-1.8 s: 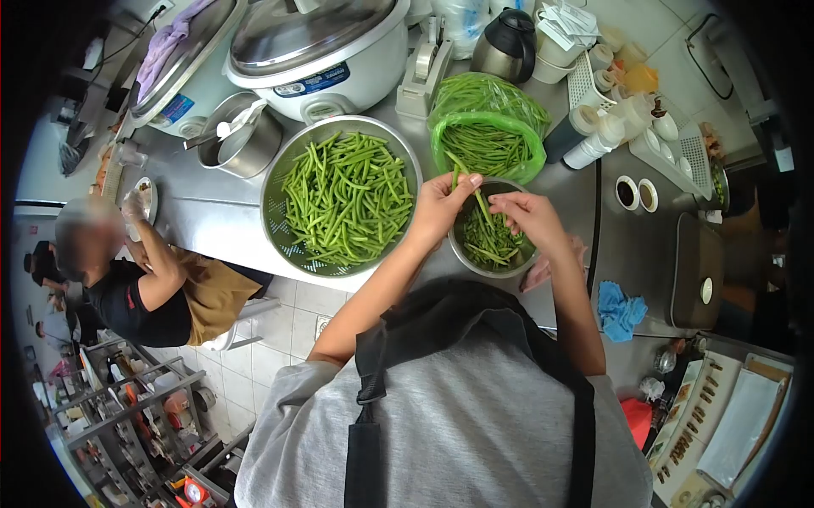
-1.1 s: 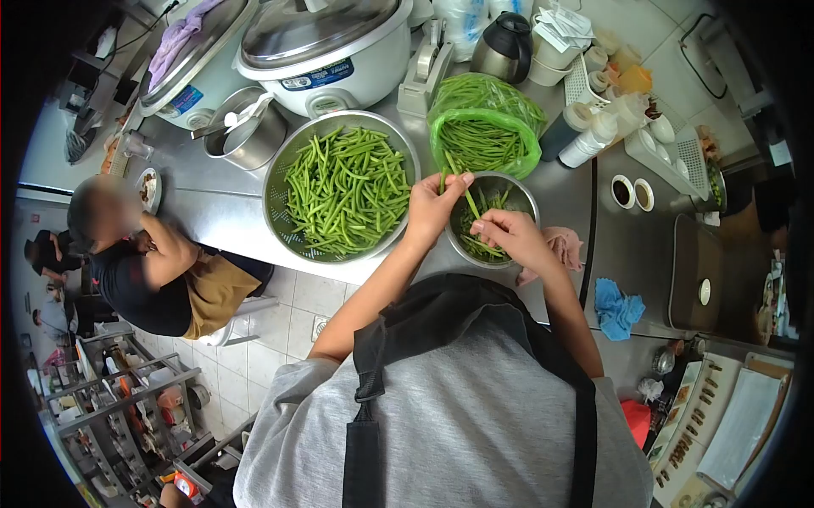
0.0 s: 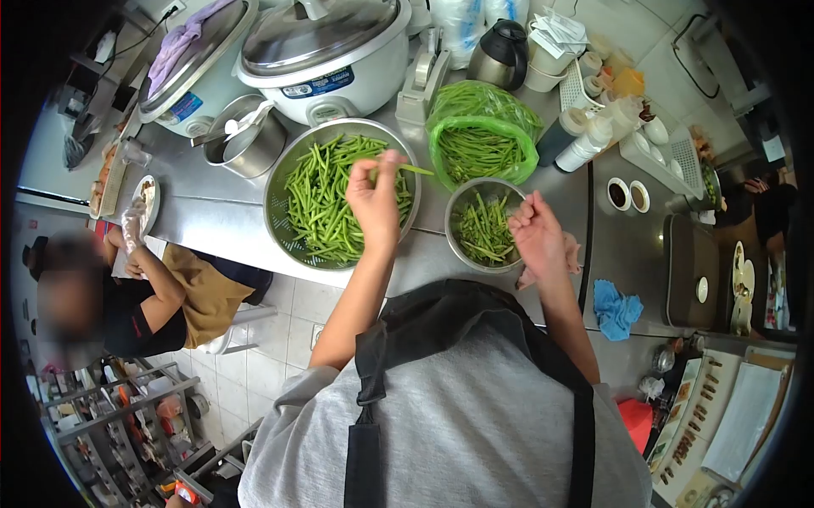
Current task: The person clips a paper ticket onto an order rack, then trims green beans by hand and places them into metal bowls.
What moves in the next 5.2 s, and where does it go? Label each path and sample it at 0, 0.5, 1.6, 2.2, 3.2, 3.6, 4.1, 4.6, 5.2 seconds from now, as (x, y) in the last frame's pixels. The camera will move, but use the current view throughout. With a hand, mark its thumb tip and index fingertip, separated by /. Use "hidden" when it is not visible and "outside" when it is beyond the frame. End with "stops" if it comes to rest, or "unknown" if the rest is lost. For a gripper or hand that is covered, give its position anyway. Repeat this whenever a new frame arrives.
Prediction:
green bean: (410, 168) (466, 202) (491, 209) (477, 210) (396, 183) (450, 179) (448, 214) (440, 205) hidden
green bean: hidden hidden hidden hidden hidden (476, 165) (478, 210) (466, 215) (461, 210)
left hand: (404, 161)/(402, 166) (460, 205)/(469, 191) (467, 219)/(482, 197) (485, 212)/(485, 203) (415, 178)/(423, 168) (471, 177)/(471, 159) (459, 221)/(465, 204) (464, 197)/(472, 202) (456, 201)/(469, 206)
right hand: (533, 195)/(519, 196) (487, 212)/(478, 224) (499, 217)/(503, 208) (502, 204)/(494, 204) (460, 174)/(464, 168) (487, 156)/(490, 156) (495, 215)/(494, 214) (485, 222)/(475, 229) (478, 219)/(469, 222)

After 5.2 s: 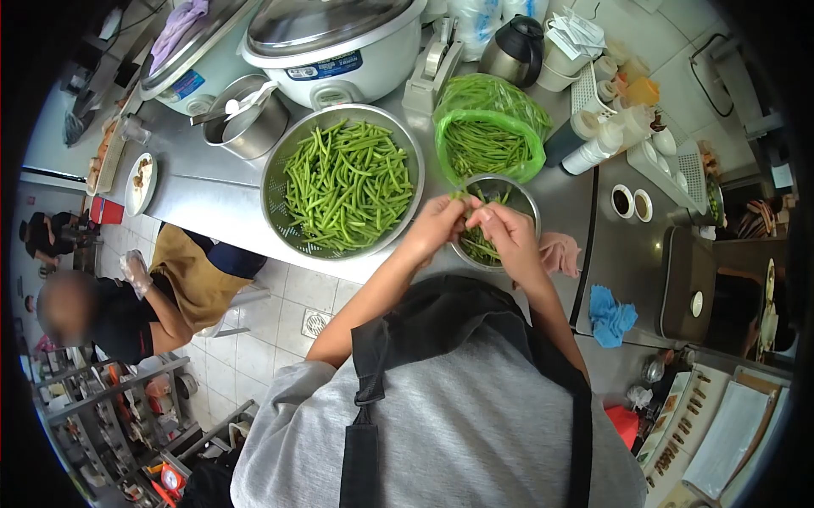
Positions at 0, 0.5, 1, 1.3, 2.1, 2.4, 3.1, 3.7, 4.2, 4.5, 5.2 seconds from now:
small metal bowl: (493, 222) (493, 222) (493, 222) (493, 222) (493, 222) (493, 222) (480, 236) stops
left hand: (460, 197)/(473, 203) (330, 322)/(333, 303) (370, 388)/(368, 386) (371, 385)/(369, 383) (388, 323)/(385, 321) (379, 332)/(377, 330) (371, 265)/(374, 262) (491, 160)/(491, 137) (472, 174)/(479, 142) (472, 175)/(473, 164) (458, 176)/(460, 147)
right hand: (482, 218)/(472, 220) (522, 171)/(518, 165) (546, 178)/(542, 170) (549, 180)/(545, 170) (518, 153)/(514, 147) (520, 172)/(513, 171) (513, 214)/(517, 221) (521, 162)/(521, 149) (527, 171)/(532, 163) (497, 178)/(503, 173) (510, 198)/(512, 190)

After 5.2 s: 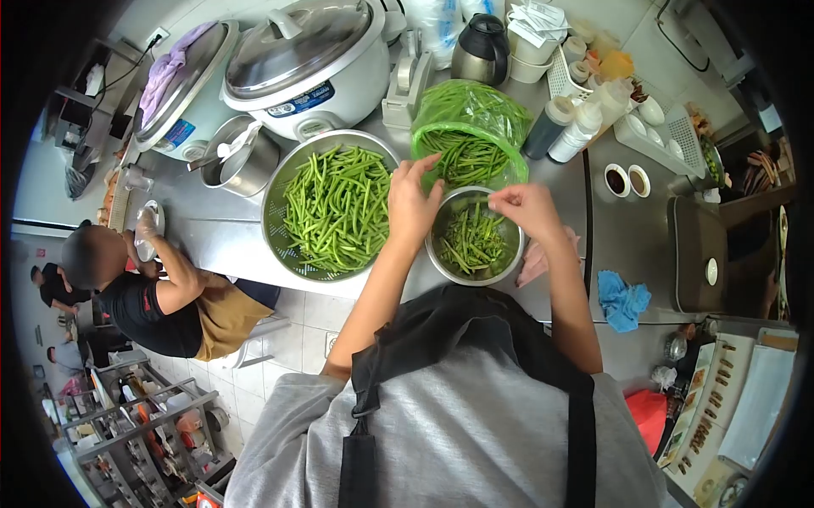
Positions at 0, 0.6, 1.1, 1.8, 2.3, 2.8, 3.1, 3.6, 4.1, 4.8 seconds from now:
green bean: hidden hidden (490, 203) (494, 207) (496, 205) (442, 192) (444, 198) (416, 198) hidden hidden
left hand: (440, 184)/(436, 157) (463, 212)/(470, 200) (478, 209)/(485, 192) (487, 224)/(490, 214) (487, 222)/(498, 223) (438, 182)/(441, 178) (439, 185)/(437, 187) (409, 178)/(414, 178) (413, 204)/(406, 180) (450, 212)/(451, 198)
right hand: (494, 198)/(496, 189) (489, 182)/(499, 179) (498, 209)/(498, 209) (510, 188)/(503, 200) (516, 187)/(510, 207) (475, 211)/(475, 210) (458, 223)/(462, 220) (478, 218)/(475, 209) (488, 241)/(486, 235) (484, 225)/(480, 226)

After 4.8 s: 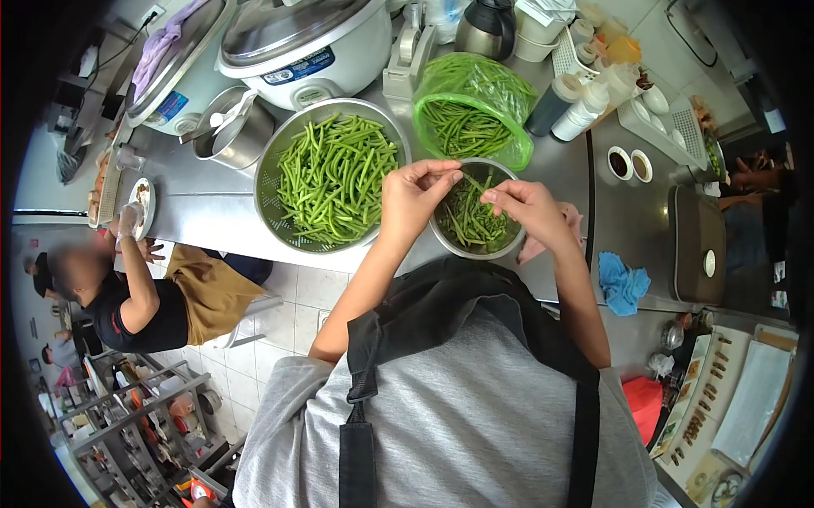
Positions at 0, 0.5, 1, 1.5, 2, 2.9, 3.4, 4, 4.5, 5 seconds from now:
small metal bowl: (478, 208) (478, 208) (478, 208) (478, 208) (486, 201) (508, 202) stops
green bean: (473, 182) (483, 187) (468, 177) (437, 182) hidden hidden hidden hidden hidden hidden
green bean: hidden hidden hidden hidden hidden hidden (443, 163) (461, 173) (462, 169) hidden
left hand: (454, 179)/(455, 166) (468, 203)/(471, 192) (467, 185)/(470, 184) (445, 184)/(437, 180) (443, 126)/(445, 116) (426, 122)/(434, 113) (428, 163)/(431, 147) (461, 172)/(464, 165) (468, 171)/(465, 165) (441, 118)/(434, 112)
right hand: (488, 196)/(484, 197) (498, 182)/(490, 186) (475, 197)/(464, 207) (495, 175)/(486, 185) (494, 208)/(488, 196) (484, 165)/(484, 149) (464, 178)/(470, 176) (480, 175)/(469, 183) (494, 166)/(484, 177) (533, 164)/(523, 159)

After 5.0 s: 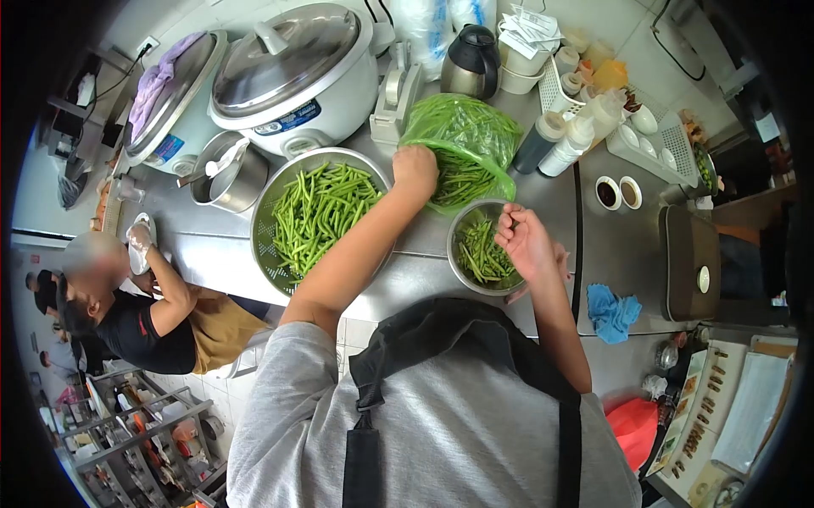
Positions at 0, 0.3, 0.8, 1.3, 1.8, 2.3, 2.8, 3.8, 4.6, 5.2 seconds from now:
green bean: hidden hidden (442, 209) (414, 195) (448, 227) (368, 206) hidden hidden hidden hidden
green bean: hidden hidden hidden hidden hidden hidden hidden (438, 220) (452, 239) (441, 236)
left hand: (427, 164)/(420, 158) (437, 170)/(426, 166) (437, 189)/(436, 186) (422, 198)/(418, 191) (447, 230)/(451, 221) (379, 216)/(368, 195) (448, 156)/(435, 153) (427, 236)/(429, 222) (447, 224)/(452, 217) (435, 213)/(441, 217)
right hand: (515, 212)/(505, 207) (504, 209)/(487, 205) (454, 232)/(446, 243) (499, 219)/(489, 227) (469, 232)/(458, 249) (504, 221)/(489, 223) (495, 234)/(491, 224) (459, 227)/(455, 218) (466, 230)/(457, 247) (445, 258)/(446, 256)

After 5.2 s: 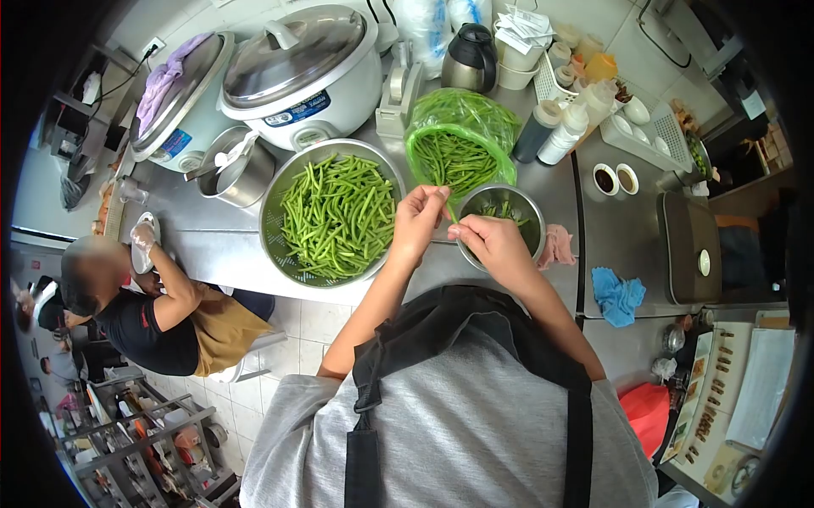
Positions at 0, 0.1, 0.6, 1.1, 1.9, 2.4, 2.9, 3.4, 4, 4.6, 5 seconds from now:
green bean: (450, 212) (452, 218) (434, 192) hidden hidden hidden hidden hidden hidden hidden hidden
green bean: hidden hidden hidden hidden hidden (472, 197) (445, 216) (454, 230) hidden hidden hidden
left hand: (444, 191)/(449, 196) (450, 197)/(460, 202) (424, 177)/(435, 183) (356, 192)/(343, 180) (432, 184)/(436, 157) (463, 203)/(458, 195) (434, 187)/(437, 180) (460, 206)/(468, 203) (470, 155)/(468, 147) (451, 168)/(450, 162) (460, 210)/(455, 205)
right hand: (456, 231)/(457, 231) (453, 235)/(454, 232) (495, 221)/(492, 225) (489, 201)/(498, 199) (465, 174)/(476, 173) (483, 186)/(481, 191) (464, 231)/(455, 235) (454, 246)/(461, 247) (510, 213)/(502, 214) (494, 183)/(492, 173) (477, 195)/(470, 206)

